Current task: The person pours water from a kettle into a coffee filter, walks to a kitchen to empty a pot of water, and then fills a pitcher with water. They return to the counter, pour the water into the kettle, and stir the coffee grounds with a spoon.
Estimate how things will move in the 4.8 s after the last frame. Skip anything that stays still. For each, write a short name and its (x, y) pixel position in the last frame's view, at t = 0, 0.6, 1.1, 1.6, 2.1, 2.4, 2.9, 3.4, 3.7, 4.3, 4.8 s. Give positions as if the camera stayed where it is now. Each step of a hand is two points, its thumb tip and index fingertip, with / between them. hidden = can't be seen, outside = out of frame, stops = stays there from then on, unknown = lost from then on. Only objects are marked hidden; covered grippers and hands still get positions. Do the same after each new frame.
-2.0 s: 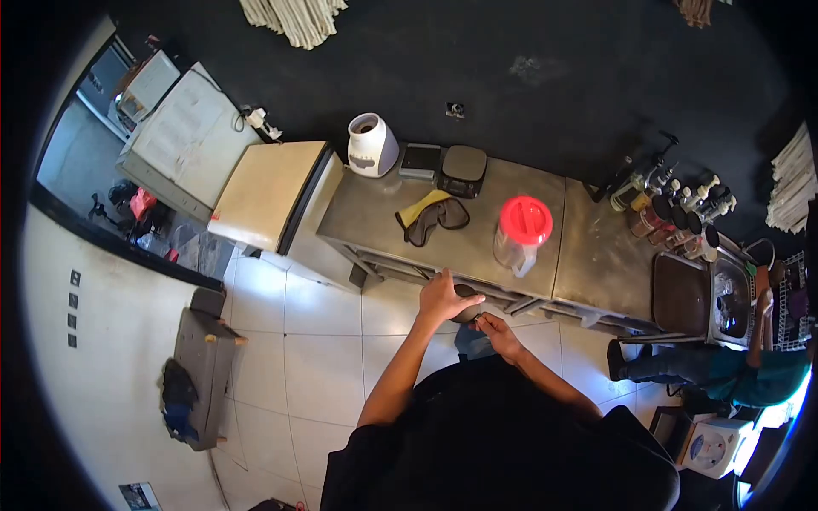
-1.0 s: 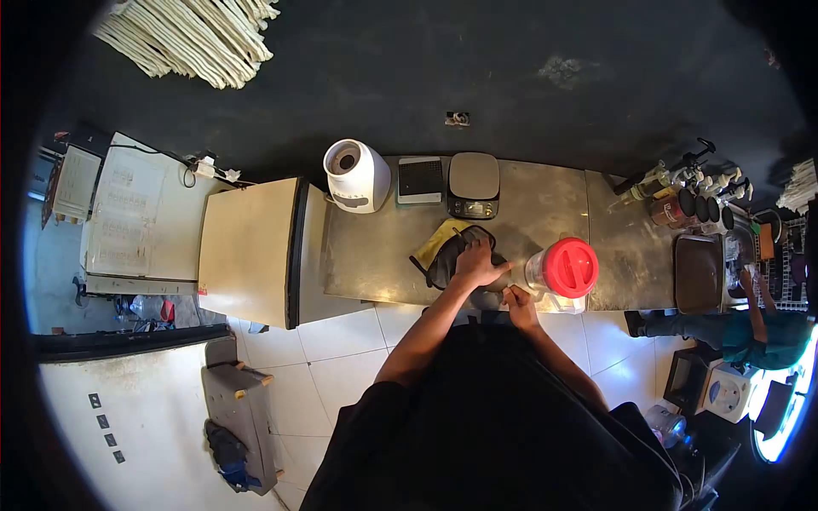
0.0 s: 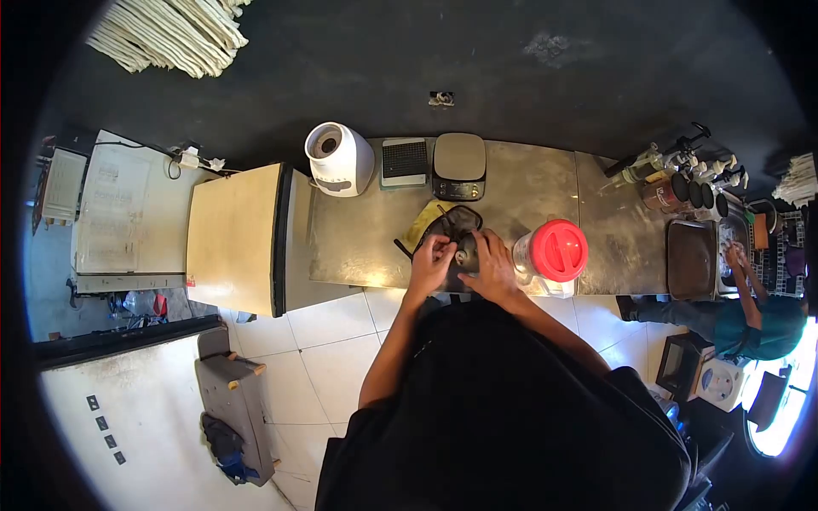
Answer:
kettle lid with thermometer: (468, 252) (473, 248) (489, 201) (479, 207) (490, 207) stops
clear pitcher with red lid: (551, 254) (551, 254) (551, 254) (551, 254) (551, 254) (551, 254) (546, 257) (557, 256) (542, 270) (523, 272) (509, 267)
left hand: (453, 245)/(447, 240) (419, 270)/(420, 267) (413, 272)/(414, 270) (398, 284)/(399, 281) (437, 272)/(437, 271) (462, 259)/(454, 252) (458, 262)/(452, 257) (462, 248)/(457, 239) (475, 254)/(468, 255) (458, 283)/(452, 263) (456, 279)/(451, 251)
right hand: (466, 272)/(480, 229) (466, 267)/(475, 226) (476, 212)/(494, 182) (465, 208)/(477, 198) (483, 233)/(485, 212) (588, 269)/(590, 267) (571, 279)/(568, 275) (585, 268)/(582, 293) (575, 276)/(566, 292) (557, 275)/(565, 300) (539, 261)/(553, 290)

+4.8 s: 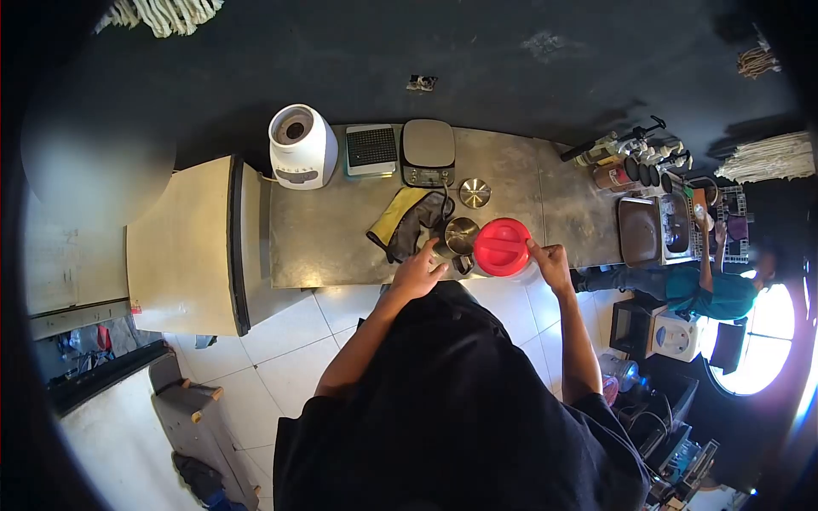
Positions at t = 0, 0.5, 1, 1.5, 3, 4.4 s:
right hand: (529, 241)/(544, 267) (525, 238)/(538, 262) (518, 231)/(534, 254) (515, 229)/(535, 251) (506, 231)/(530, 247) (503, 230)/(526, 241)

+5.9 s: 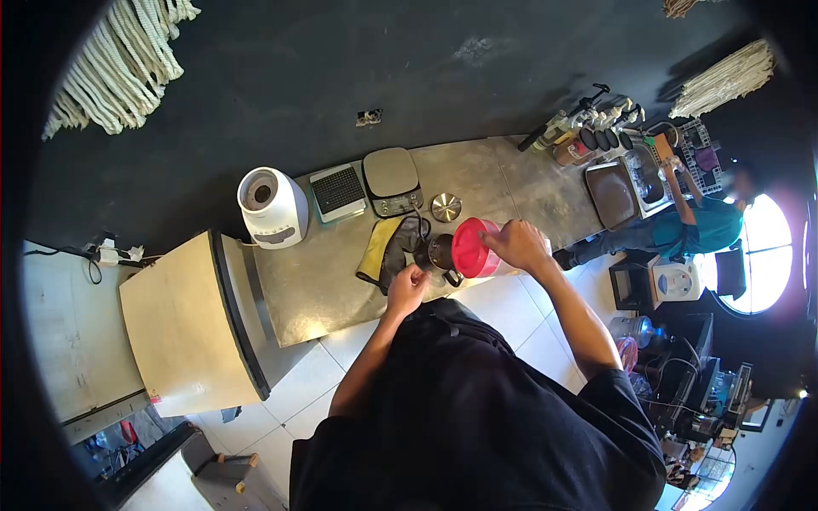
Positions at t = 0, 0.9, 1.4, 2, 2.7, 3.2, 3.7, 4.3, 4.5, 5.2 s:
kettle lid with thermometer: (445, 207) (445, 207) (445, 207) (445, 207) (442, 212) (449, 210) (469, 210) (477, 215) (483, 213) (481, 197)
clear pitcher with red lid: (487, 249) (493, 255) (511, 232) (505, 146) (500, 140) stops
left hand: (430, 274)/(421, 278) (429, 265)/(422, 271) (424, 259)/(422, 273) (432, 293)/(433, 295) (435, 310)/(435, 312) (435, 296)/(435, 297) (478, 248)/(473, 246) (475, 224)/(480, 237) (482, 222)/(486, 233) (493, 222)/(476, 218)
right hand: (485, 238)/(509, 245) (509, 236)/(521, 256) (548, 216)/(544, 231) (537, 147)/(525, 155) (448, 223)/(444, 187) (460, 228)/(454, 193) (475, 228)/(474, 179) (479, 230)/(487, 185) (481, 226)/(492, 187) (496, 190)/(478, 200)

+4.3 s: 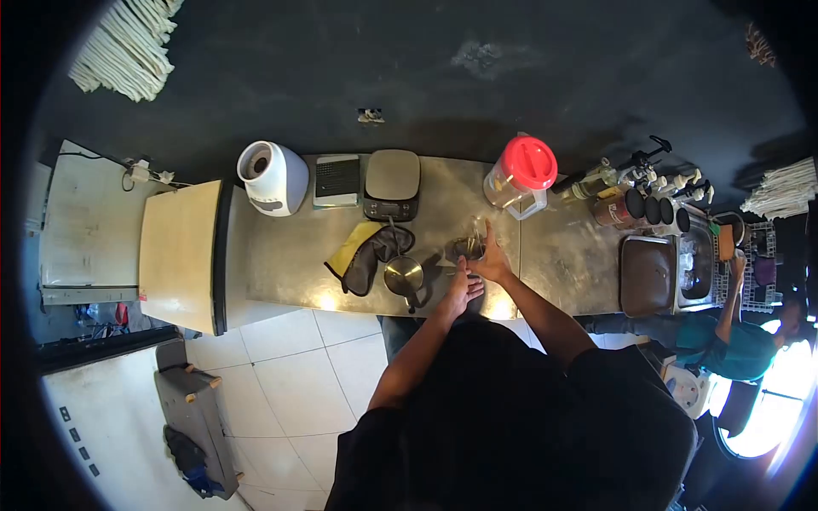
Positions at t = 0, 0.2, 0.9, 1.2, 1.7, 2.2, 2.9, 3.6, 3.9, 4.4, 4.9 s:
kettle lid with thermometer: (469, 248) (477, 247) (476, 230) (480, 226) (459, 229) (440, 252) (393, 277) (407, 274) stops
left hand: (461, 257)/(470, 270) (466, 257)/(476, 270) (471, 262)/(457, 251) (470, 265)/(463, 242) (466, 271)/(439, 232) (455, 276)/(432, 216) (414, 289)/(371, 262) (424, 284)/(390, 259) (418, 279)/(385, 262) (386, 275)/(376, 269) (385, 274)/(372, 268)
right hand: (462, 264)/(491, 219) (465, 261)/(498, 223) (490, 228)/(471, 232) (504, 228)/(470, 227) (492, 227)/(443, 228) (467, 240)/(429, 239) (490, 265)/(467, 271) (476, 279)/(464, 283) (449, 276)/(443, 273) (418, 273)/(420, 249) (422, 279)/(428, 268)

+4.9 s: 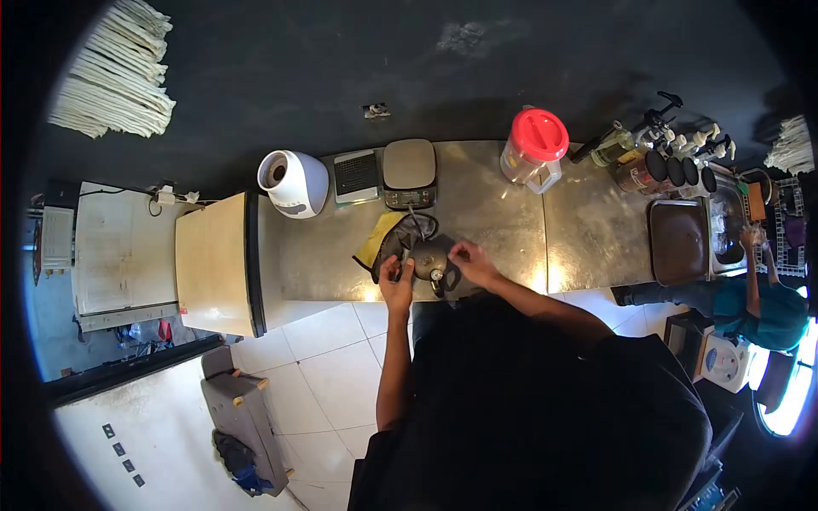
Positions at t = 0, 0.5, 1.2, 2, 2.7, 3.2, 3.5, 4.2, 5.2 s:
clear pitcher with red lid: (534, 148) (534, 148) (534, 148) (534, 148) (534, 148) (534, 148) (534, 148) (539, 180) (522, 151)
gray and yellow cloth: (389, 241) (389, 241) (347, 245) (408, 269) (541, 138) (541, 138) (538, 136) (534, 146) (490, 201)
left hand: (411, 261)/(398, 257) (403, 261)/(391, 251) (329, 228)/(330, 229) (380, 240)/(374, 235) (484, 96)/(477, 85) (539, 129)/(521, 108) (546, 125)/(530, 99) (522, 135)/(500, 134) (488, 158)/(488, 145)
right hand: (447, 262)/(453, 252) (444, 288)/(440, 291) (445, 261)/(449, 249) (446, 256)/(451, 246) (603, 118)/(609, 110) (545, 130)/(560, 111) (549, 128)/(559, 118) (547, 133)/(547, 112) (523, 144)/(527, 132)

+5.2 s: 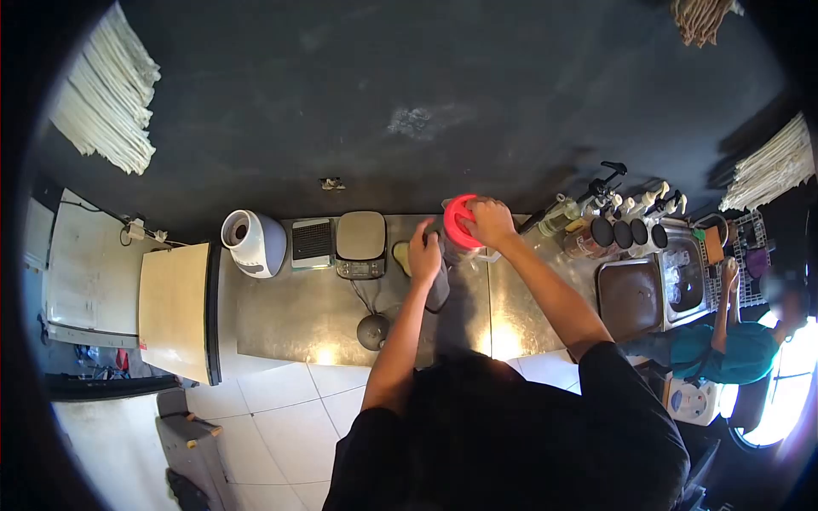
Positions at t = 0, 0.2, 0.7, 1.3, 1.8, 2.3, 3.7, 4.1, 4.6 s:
clear pitcher with red lid: (465, 227) (468, 228) (471, 232) (472, 229) (467, 235) (464, 238) (471, 238) (470, 239) (462, 248)
gray and yellow cloth: (432, 276) (434, 275) (449, 294) (447, 283) (448, 297) (446, 301) (434, 289) (412, 297) (436, 301)
left hand: (432, 235)/(433, 222) (439, 230)/(441, 213) (454, 241)/(450, 232) (444, 229)/(446, 226) (446, 244)/(445, 240) (443, 249)/(435, 240) (454, 235)/(429, 225) (421, 255)/(416, 256) (443, 273)/(433, 271)
right hand: (466, 222)/(471, 210) (468, 223)/(470, 208) (478, 234)/(472, 220) (479, 217)/(480, 203) (470, 221)/(479, 213) (469, 223)/(479, 215) (478, 256)/(502, 233) (479, 256)/(503, 235) (460, 278)/(462, 275)

